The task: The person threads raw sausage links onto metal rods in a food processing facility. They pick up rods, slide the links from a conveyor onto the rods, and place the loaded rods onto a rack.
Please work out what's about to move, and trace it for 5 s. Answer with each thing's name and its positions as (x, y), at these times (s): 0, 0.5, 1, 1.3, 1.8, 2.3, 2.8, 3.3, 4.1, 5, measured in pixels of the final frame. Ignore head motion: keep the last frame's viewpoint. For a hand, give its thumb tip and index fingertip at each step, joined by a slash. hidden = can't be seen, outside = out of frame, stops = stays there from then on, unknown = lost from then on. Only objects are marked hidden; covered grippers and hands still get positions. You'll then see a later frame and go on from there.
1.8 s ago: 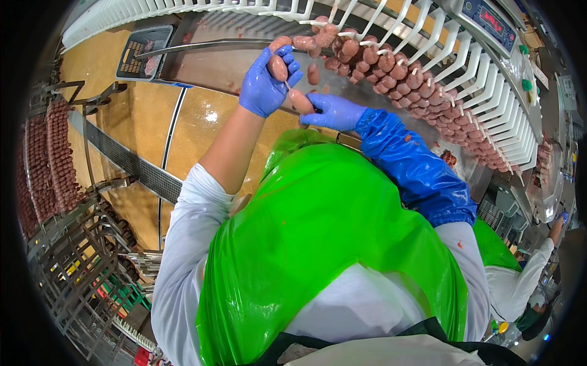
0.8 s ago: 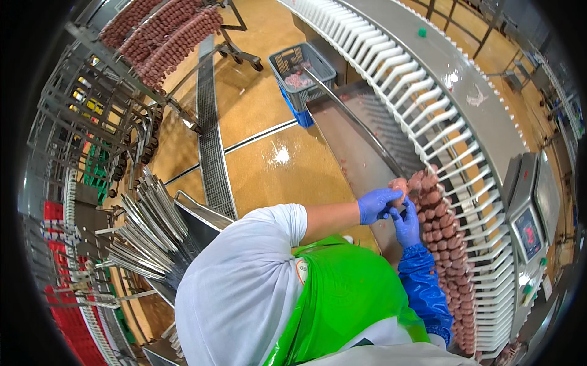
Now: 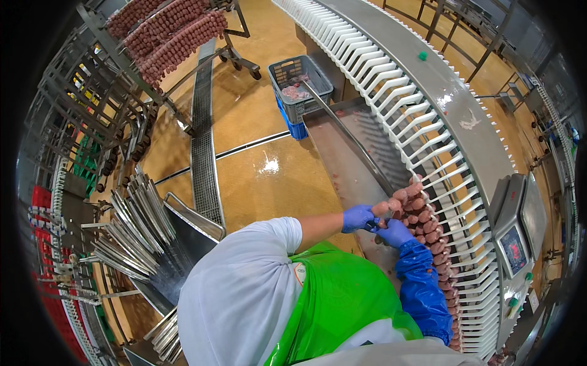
string of raw sausage links: (391, 205) (389, 192) (394, 200) (391, 204) (403, 213) (393, 181) (399, 202) stops
left hand: (382, 216)/(383, 221) (379, 202)/(378, 207) (380, 205)/(376, 209) (379, 212)/(372, 219) (382, 215)/(383, 225) (374, 195)/(371, 189) (350, 187)/(351, 181) (390, 241)/(393, 234) (372, 290)/(369, 283) (348, 270)/(346, 264)
right hand: (378, 232)/(381, 231) (381, 225)/(380, 221) (375, 235)/(376, 230) (375, 235)/(376, 234) (383, 243)/(387, 233) (386, 259)/(392, 239) (415, 332)/(424, 328) (449, 360)/(454, 357) outside outside

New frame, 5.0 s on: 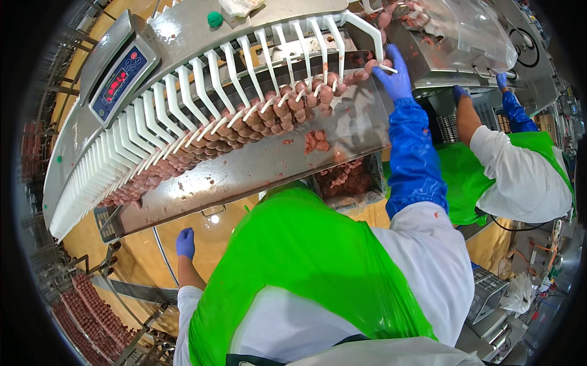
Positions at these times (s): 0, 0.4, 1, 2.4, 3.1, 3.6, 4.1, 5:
string of raw sausage links: (367, 70) (376, 82) (352, 111) (295, 143) (310, 121) (306, 134) (312, 131) (312, 127)
left hand: (191, 231)/(190, 229) (207, 202)/(208, 198) (333, 150)/(331, 156) (279, 172)/(283, 181) (314, 145)/(302, 140) (301, 164)/(293, 159) (300, 160)/(294, 157) (334, 148)/(330, 145)
right hand: (373, 68)/(382, 56) (379, 91)/(377, 96) (331, 142)/(332, 139) (328, 131)/(328, 129) (312, 143)/(315, 144) (313, 125)/(297, 129) (308, 121)/(296, 124) (337, 147)/(334, 142)

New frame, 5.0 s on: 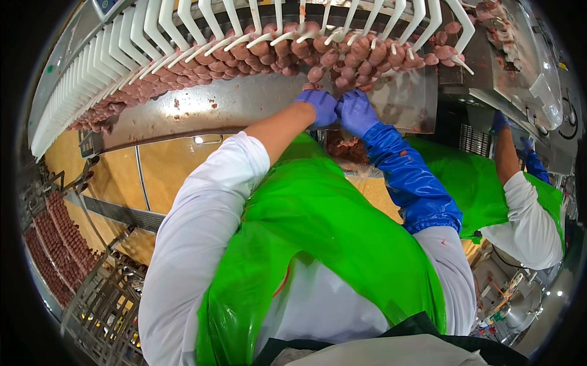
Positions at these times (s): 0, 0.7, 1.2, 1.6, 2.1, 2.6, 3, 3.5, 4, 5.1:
string of raw sausage links: (316, 81) (316, 79) (296, 89) (239, 128) (243, 138) (302, 104) (290, 80) (305, 92) (317, 84) (314, 89)
left hand: (334, 114)/(330, 108) (294, 111)/(298, 104) (284, 46)/(297, 59) (201, 164)/(212, 164) (208, 174)/(218, 173) (314, 87)/(317, 96) (205, 62)/(214, 77) (258, 88)/(259, 97) (328, 93)/(333, 92) (312, 109)/(317, 110)
right hand: (338, 113)/(337, 106) (304, 101)/(298, 105) (313, 156)/(313, 163) (290, 130)/(290, 143) (273, 135)/(261, 131) (291, 142)/(286, 146) (381, 114)/(381, 111) (379, 118)/(376, 112) (323, 95)/(325, 70) (350, 93)/(333, 70)

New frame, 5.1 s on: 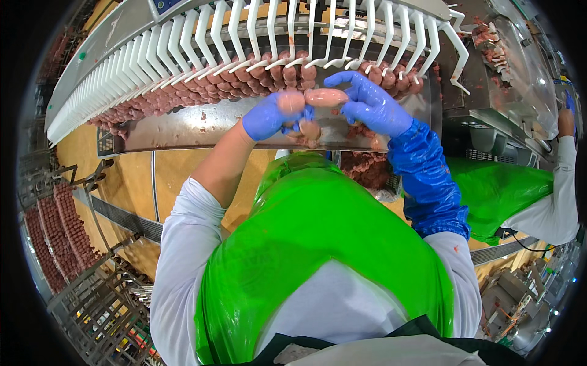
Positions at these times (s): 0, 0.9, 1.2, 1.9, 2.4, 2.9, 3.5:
string of raw sausage links: (310, 105) (322, 113) (302, 108) (297, 126) (262, 139) (330, 129) (301, 127)
left hand: (308, 124)/(314, 125) (307, 138)/(311, 122) (297, 105)/(307, 108) (302, 130)/(301, 124) (327, 111)/(326, 122) (334, 106)/(332, 116) (304, 105)/(302, 102)
right hand: (340, 107)/(326, 88) (335, 115)/(319, 95) (325, 114)/(315, 92) (299, 121)/(303, 122) (323, 107)/(326, 104) (345, 98)/(347, 98) (309, 100)/(308, 99)

